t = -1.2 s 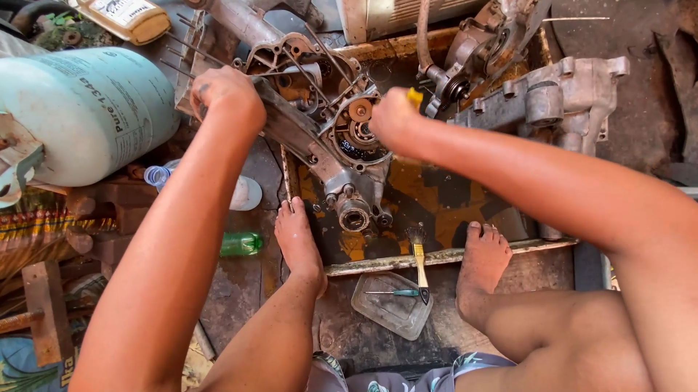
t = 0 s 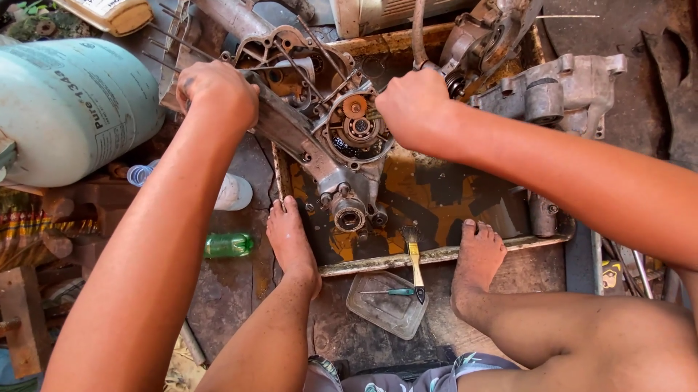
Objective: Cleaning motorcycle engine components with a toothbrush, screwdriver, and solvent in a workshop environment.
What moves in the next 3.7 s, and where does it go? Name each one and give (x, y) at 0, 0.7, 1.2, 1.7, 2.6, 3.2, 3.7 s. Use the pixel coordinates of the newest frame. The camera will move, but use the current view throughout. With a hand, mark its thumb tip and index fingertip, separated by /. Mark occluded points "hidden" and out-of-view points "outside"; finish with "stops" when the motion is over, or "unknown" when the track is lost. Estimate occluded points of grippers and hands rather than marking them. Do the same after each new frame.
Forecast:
yellow-handled cleaning brush: hidden (392, 129) (394, 151) (393, 131) (377, 144) (373, 133) (379, 132)
left hand: (257, 89)/(215, 99) (232, 104)/(215, 104) (230, 107)/(216, 101) (234, 108)/(220, 106) (238, 111)/(226, 109) (233, 108)/(219, 103) (236, 110)/(219, 106)
right hand: (408, 111)/(408, 126) (408, 168)/(407, 128) (406, 185)/(407, 166) (409, 159)/(402, 136) (401, 167)/(398, 164) (404, 151)/(401, 151) (410, 144)/(407, 145)

